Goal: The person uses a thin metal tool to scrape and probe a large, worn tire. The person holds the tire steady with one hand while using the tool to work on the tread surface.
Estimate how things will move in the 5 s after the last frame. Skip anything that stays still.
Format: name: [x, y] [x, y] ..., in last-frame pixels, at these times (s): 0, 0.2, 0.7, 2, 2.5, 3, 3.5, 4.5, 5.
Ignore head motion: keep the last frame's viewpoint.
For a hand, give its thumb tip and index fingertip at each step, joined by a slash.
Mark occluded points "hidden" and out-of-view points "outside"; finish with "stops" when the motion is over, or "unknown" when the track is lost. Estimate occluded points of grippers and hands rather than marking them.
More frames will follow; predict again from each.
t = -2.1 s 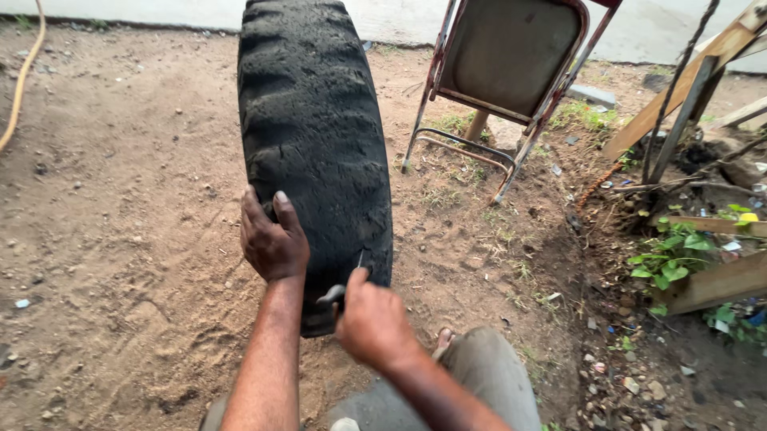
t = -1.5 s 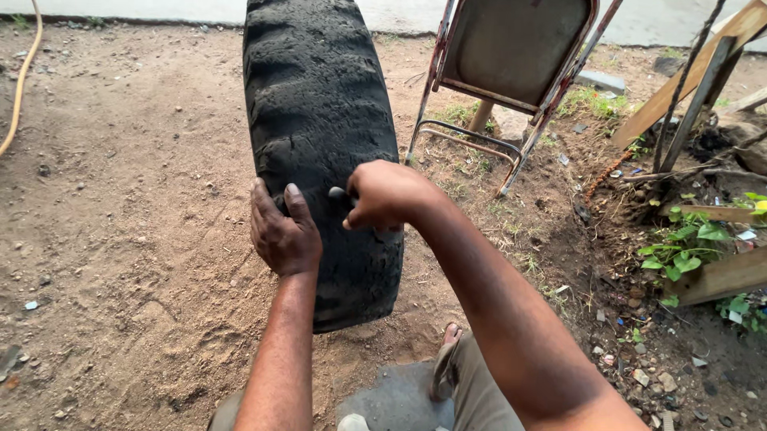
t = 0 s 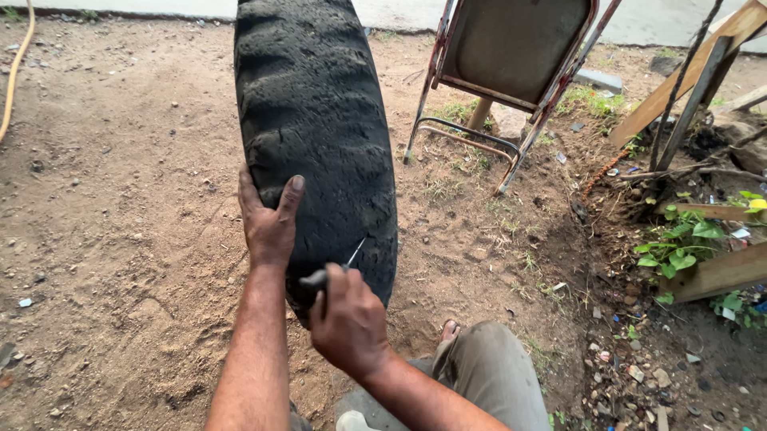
large worn black tire: [316, 144] [319, 147] [319, 159] [322, 136] [315, 147] [317, 158] stops
thin metal awl with dark handle: [336, 274] [367, 291] [382, 282] [397, 233] [399, 254] [396, 275] [395, 279] [394, 283] [364, 272]
left hand: [302, 186]/[242, 169] [305, 183]/[243, 170] [305, 181]/[243, 169] [295, 121]/[243, 125] [289, 148]/[232, 145] [293, 170]/[236, 167] [298, 176]/[243, 170] stops
right hand: [321, 298]/[333, 272] [356, 309]/[360, 289] [378, 305]/[391, 274] [384, 239]/[396, 245] [391, 260]/[403, 266] [386, 281]/[395, 279] [381, 290]/[384, 283] [375, 294]/[383, 292] [338, 290]/[355, 299]

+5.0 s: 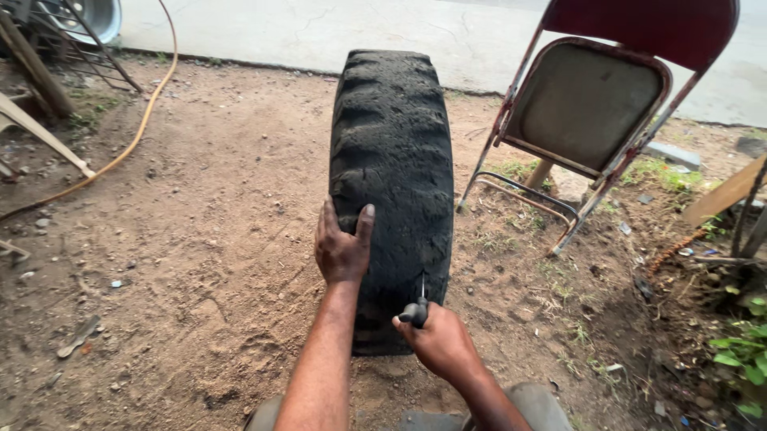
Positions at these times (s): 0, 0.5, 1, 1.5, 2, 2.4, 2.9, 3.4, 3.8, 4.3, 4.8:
thin metal awl with dark handle: [421, 305] [435, 321] [444, 322] [436, 321] [439, 322] [411, 290] [421, 308] [456, 319] [445, 323] [449, 291] [452, 262]
right hand: [395, 318]/[409, 330] [421, 330]/[429, 339] [431, 331]/[436, 327] [423, 348]/[441, 310] [446, 346]/[437, 333] [415, 300]/[415, 318] [413, 331]/[419, 330] [465, 341]/[464, 317] [448, 346]/[447, 331] [448, 305]/[450, 324] [461, 268]/[457, 294]

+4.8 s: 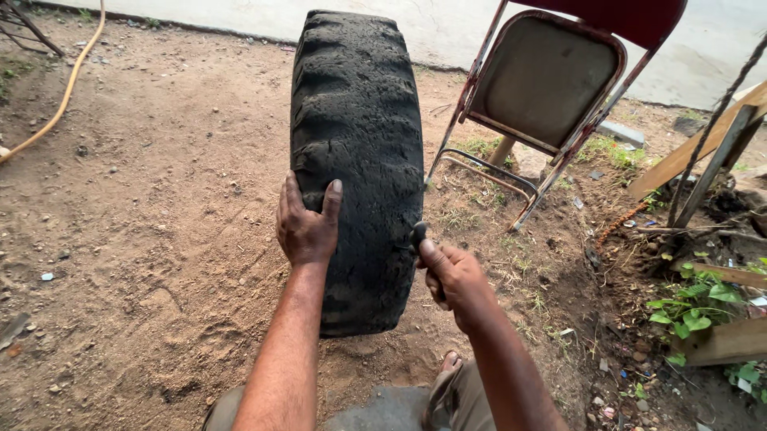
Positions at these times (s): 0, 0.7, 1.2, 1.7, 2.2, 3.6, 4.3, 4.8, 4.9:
thin metal awl with dark handle: [418, 239] [411, 272] [407, 277] [425, 266] [424, 294] [411, 294] [423, 282] [429, 293] [429, 293]
right hand: [427, 245]/[423, 271] [415, 278]/[423, 263] [426, 259]/[393, 271] [448, 251]/[414, 269] [446, 278]/[413, 286] [408, 290]/[398, 293] [443, 264]/[412, 276] [474, 287]/[429, 278] [474, 287]/[429, 280]

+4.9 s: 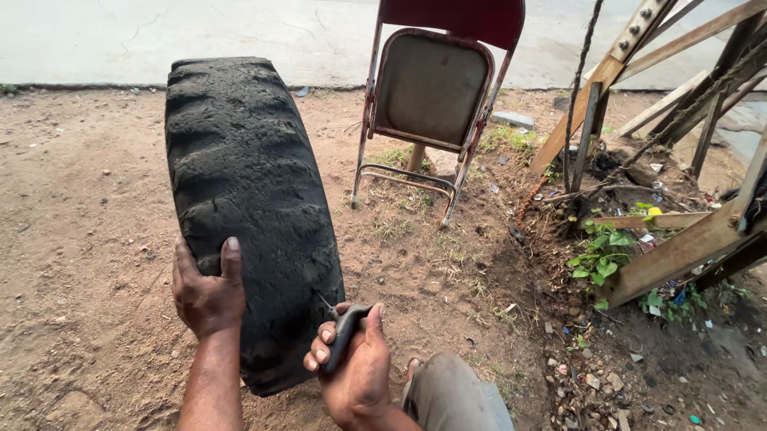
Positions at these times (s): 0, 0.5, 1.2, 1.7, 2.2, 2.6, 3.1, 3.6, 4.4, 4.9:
thin metal awl with dark handle: [343, 326] [344, 325] [308, 334] [294, 342] [343, 338] [346, 334] [362, 329] [369, 313] [357, 280] [317, 331]
right hand: [385, 308]/[341, 312] [381, 299]/[336, 318] [267, 380]/[308, 357] [242, 385]/[286, 361] [350, 326]/[330, 344] [381, 311]/[347, 330] [382, 319]/[356, 338] [389, 288]/[366, 318] [347, 289]/[366, 292] [293, 348]/[316, 354]

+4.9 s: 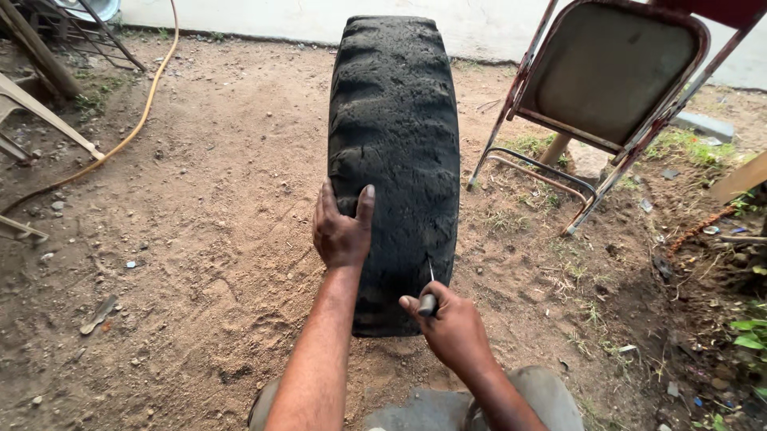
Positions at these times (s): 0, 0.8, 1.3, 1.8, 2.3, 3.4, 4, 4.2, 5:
thin metal awl with dark handle: [429, 297] [421, 285] [455, 311] [438, 311] [429, 317] [440, 312] [436, 324] [453, 325] [440, 326]
left hand: [373, 190]/[323, 181] [379, 190]/[330, 179] [382, 200]/[332, 190] [373, 202]/[323, 194] stops
right hand: [404, 305]/[423, 318] [403, 299]/[418, 293] [442, 303]/[447, 315] [431, 329]/[428, 317] [410, 335]/[425, 332] [413, 329]/[425, 330] [414, 351]/[434, 343] [421, 338]/[430, 339] [418, 345]/[428, 344]

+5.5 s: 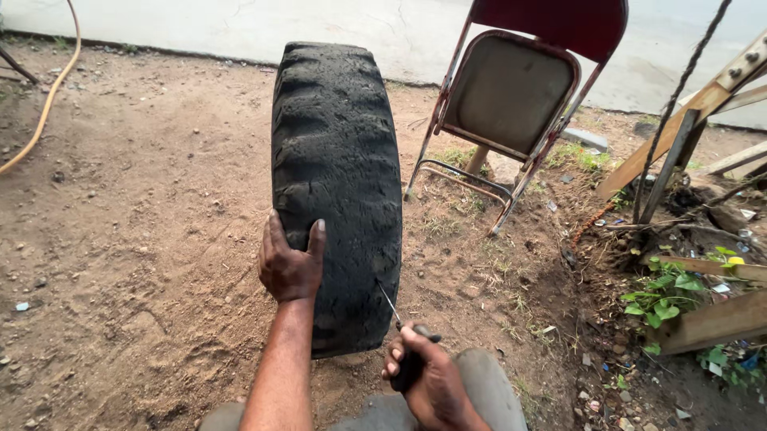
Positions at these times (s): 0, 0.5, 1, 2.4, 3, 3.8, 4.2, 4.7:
large worn black tire: [337, 194] [323, 196] [328, 191] [349, 206] [346, 208] [350, 220] [350, 226] [345, 219]
thin metal awl with dark handle: [405, 335] [405, 385] [395, 356] hidden [466, 315] [383, 323] [379, 330] [386, 337]
left hand: [322, 224]/[272, 213] [305, 217]/[256, 211] [310, 220]/[259, 211] [240, 283]/[283, 270] [312, 269]/[274, 242] [321, 285]/[282, 260] stops
right hand: [408, 333]/[407, 334] [387, 408]/[406, 408] [375, 375]/[388, 383] [410, 244]/[406, 240] [440, 304]/[446, 290] [375, 335]/[375, 304] [373, 342]/[373, 309] [383, 351]/[378, 318]

